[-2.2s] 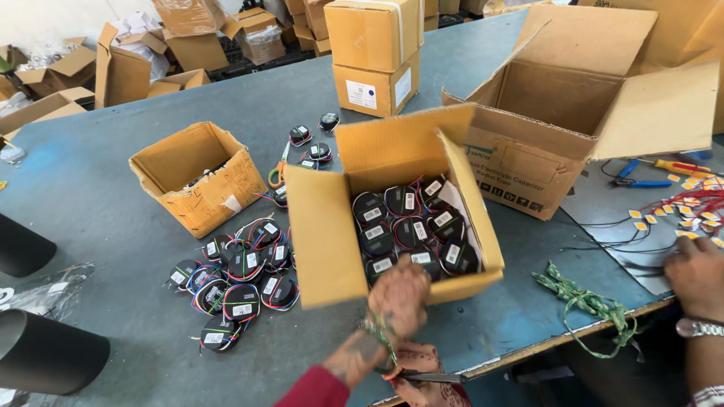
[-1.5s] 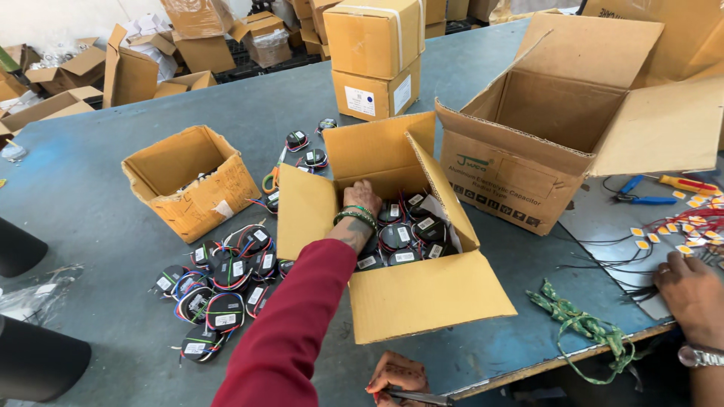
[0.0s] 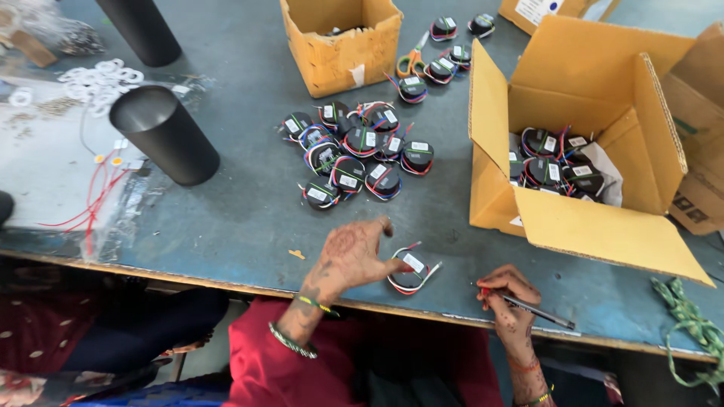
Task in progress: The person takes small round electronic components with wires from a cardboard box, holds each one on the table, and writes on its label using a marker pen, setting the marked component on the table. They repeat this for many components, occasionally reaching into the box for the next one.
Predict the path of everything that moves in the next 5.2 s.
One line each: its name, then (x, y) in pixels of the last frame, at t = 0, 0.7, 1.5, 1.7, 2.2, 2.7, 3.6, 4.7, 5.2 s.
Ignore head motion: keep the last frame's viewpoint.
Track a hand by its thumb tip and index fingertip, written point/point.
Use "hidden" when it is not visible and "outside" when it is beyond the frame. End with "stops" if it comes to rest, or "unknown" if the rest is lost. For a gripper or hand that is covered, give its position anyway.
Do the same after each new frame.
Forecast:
black marker pen: (532, 309) (511, 320) (509, 321) (507, 322) (502, 323) (506, 325) (503, 321) (515, 323) (537, 318)
round black wired component: (408, 271) (425, 288) (440, 300) (439, 300) (440, 301) (441, 301) (441, 301) (443, 302) (396, 146)
left hand: (406, 273)/(385, 236) (431, 320)/(432, 266) (451, 337)/(443, 286) (449, 339)/(442, 286) (448, 340)/(442, 285) (449, 340)/(442, 284) (450, 339)/(442, 283) (447, 338)/(442, 281) (403, 187)/(382, 145)
right hand: (492, 289)/(483, 287) (461, 298)/(462, 295) (460, 307)/(462, 305) (455, 309)/(461, 306) (452, 310)/(458, 307) (455, 310)/(463, 309) (455, 305)/(462, 302) (474, 308)/(479, 308) (501, 296)/(502, 299)

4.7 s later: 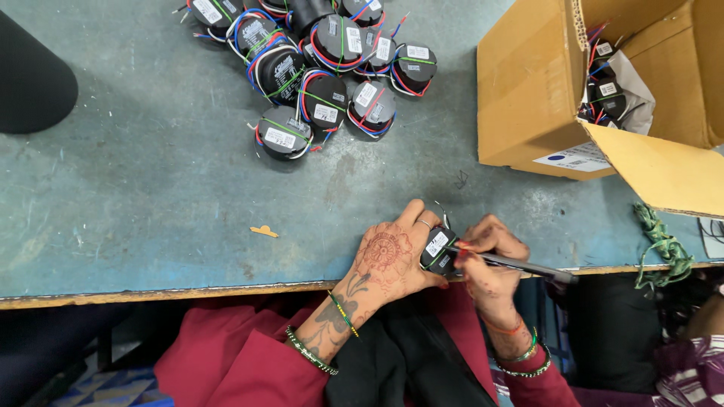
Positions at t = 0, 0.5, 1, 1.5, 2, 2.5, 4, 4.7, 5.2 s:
black marker pen: (517, 265) (531, 253) (486, 248) (458, 251) (462, 252) (481, 246) (504, 251) (497, 252) (496, 252)
round black wired component: (440, 251) (389, 52) (389, 44) stops
round black wired component: hidden hidden hidden hidden (522, 35) (406, 209) (435, 235) (430, 236) (428, 236)
left hand: (446, 288)/(436, 226) (398, 116)/(376, 52) (611, 71)/(619, 54) (461, 78)/(464, 67) (505, 38)/(527, 4) (411, 241)/(404, 179) (439, 275)/(437, 219) (432, 276)/(430, 220) (431, 276)/(430, 219)
right hand: (471, 252)/(476, 252) (493, 233)/(495, 237) (451, 228)/(458, 230) (431, 233)/(440, 233) (434, 234)/(441, 234) (454, 227)/(455, 225) (447, 243)/(454, 240) (442, 238)/(455, 240) (442, 239)/(452, 238)

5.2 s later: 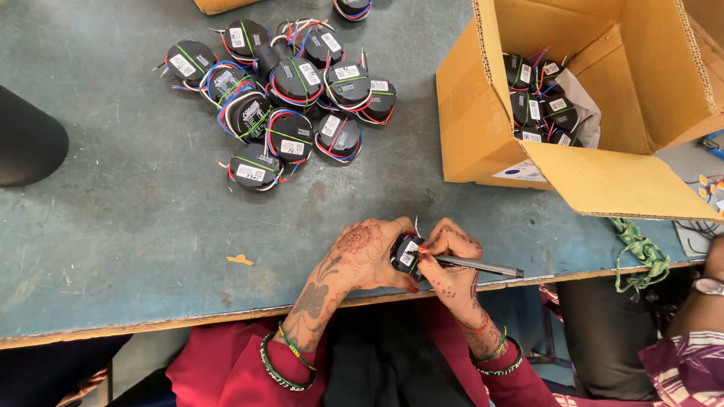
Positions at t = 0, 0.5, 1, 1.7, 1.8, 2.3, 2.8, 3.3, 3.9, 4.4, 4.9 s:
black marker pen: (473, 265) (476, 262) (480, 261) (486, 261) (499, 267) (511, 251) (479, 244) (449, 241) (435, 242) (464, 238) (485, 238)
round black wired component: (407, 253) (409, 254) (412, 252) (415, 252) (419, 254) (371, 161) (335, 125) (340, 121) stops
round black wired component: hidden hidden hidden hidden hidden (522, 110) (522, 110) (511, 94) (500, 78) (386, 239) (391, 263)
left hand: (411, 292)/(409, 237) (414, 291)/(411, 236) (415, 290)/(412, 237) (415, 288)/(412, 237) (414, 284)/(419, 237) (378, 190)/(357, 133) (344, 150)/(336, 120) (479, 99)/(491, 90) (490, 92)/(501, 51) (410, 260)/(361, 214) (393, 300)/(396, 221)
right hand: (421, 255)/(430, 254) (425, 253)/(430, 251) (431, 249)/(438, 251) (440, 248)/(443, 248) (463, 242)/(466, 246) (474, 230)/(478, 238) (444, 226)/(449, 234) (417, 226)/(424, 230) (405, 230)/(415, 234) (431, 226)/(432, 230) (448, 223)/(451, 227)

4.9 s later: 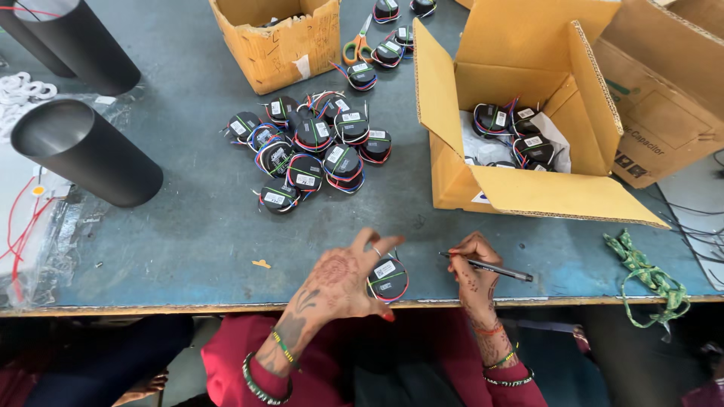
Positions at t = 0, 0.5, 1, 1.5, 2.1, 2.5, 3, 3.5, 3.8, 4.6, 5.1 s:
black marker pen: (490, 267) (502, 274) (471, 277) (469, 280) (468, 280) (470, 279) (469, 277) (471, 276) (472, 276) (521, 273) (484, 265)
round black wired component: (387, 278) (405, 271) (412, 270) (412, 272) (412, 273) (413, 272) (412, 272) (414, 273) (414, 273) (409, 258) (359, 160)
left hand: (390, 313)/(394, 243) (414, 305)/(407, 254) (420, 306)/(417, 252) (421, 308)/(418, 256) (420, 310)/(417, 255) (420, 310)/(418, 254) (420, 309)/(418, 254) (420, 309)/(418, 255) (419, 309)/(419, 256) (410, 288)/(412, 236) (371, 188)/(354, 138)
right hand: (454, 253)/(456, 256) (461, 259)/(464, 261) (428, 274)/(431, 272) (422, 276)/(427, 272) (423, 275)/(427, 271) (425, 270)/(430, 272) (425, 267)/(428, 268) (427, 266)/(432, 268) (427, 266)/(432, 269) (478, 257)/(484, 263) (451, 251)/(453, 256)

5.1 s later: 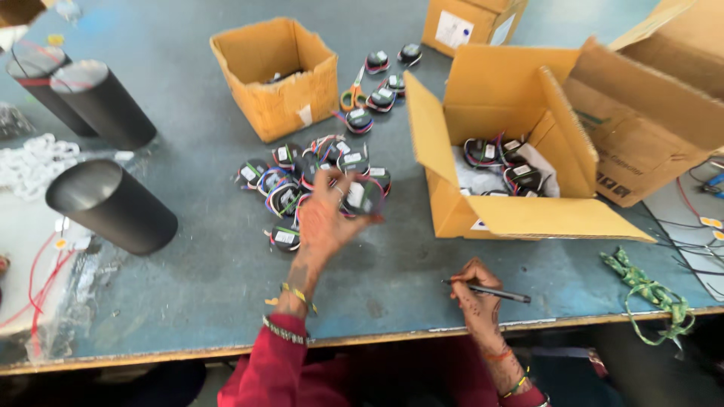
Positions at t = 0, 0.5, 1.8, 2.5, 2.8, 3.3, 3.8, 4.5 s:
black marker pen: (490, 291) (469, 294) (455, 296) (481, 293) (490, 296) (489, 307) (479, 300) (477, 302)
round black wired component: (362, 197) hidden hidden (335, 136) stops
round black wired component: (481, 151) (481, 151) (480, 122) (393, 292) (392, 290) (418, 299) (427, 301) (427, 302)
left hand: (375, 222)/(356, 177) (417, 118)/(414, 106) (477, 147)/(481, 86) (408, 286)/(382, 247) (402, 322)/(399, 270) (423, 330)/(420, 281) (431, 335)/(426, 282) (430, 336)/(426, 283)
right hand: (456, 279)/(458, 284) (436, 280)/(441, 284) (424, 283)/(431, 286) (446, 281)/(447, 284) (456, 282)/(456, 282) (442, 303)/(446, 300) (436, 302)/(443, 300) (430, 301)/(438, 300)

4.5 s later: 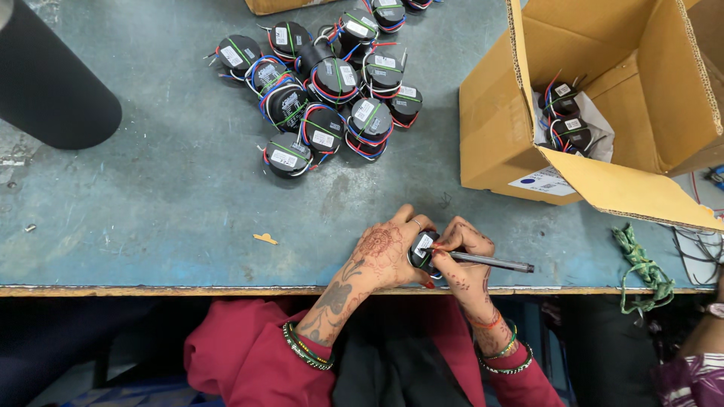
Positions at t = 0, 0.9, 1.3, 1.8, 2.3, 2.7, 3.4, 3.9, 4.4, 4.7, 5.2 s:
black marker pen: (484, 260) (486, 258) (485, 258) (485, 258) (486, 257) (526, 257) (472, 246) (446, 247) (435, 250) (440, 249) (441, 246)
round black wired component: (425, 250) (425, 250) (425, 249) (425, 250) (424, 249) (422, 242) (316, 123) (328, 74) stops
left hand: (427, 286)/(430, 231) (428, 287)/(430, 229) (428, 287)/(430, 230) (429, 286)/(429, 228) (428, 287)/(429, 228) (426, 274)/(428, 218) (362, 98)/(352, 82) (530, 132)/(535, 118) (471, 148)/(479, 117) (466, 140)/(471, 112) (524, 117)/(541, 66)
right hand: (433, 251)/(441, 251) (437, 244)/(443, 248) (436, 245)/(442, 247) (438, 241)/(445, 246) (443, 243)/(448, 246) (479, 235)/(487, 243) (440, 229)/(447, 233) (420, 232)/(428, 233) stops

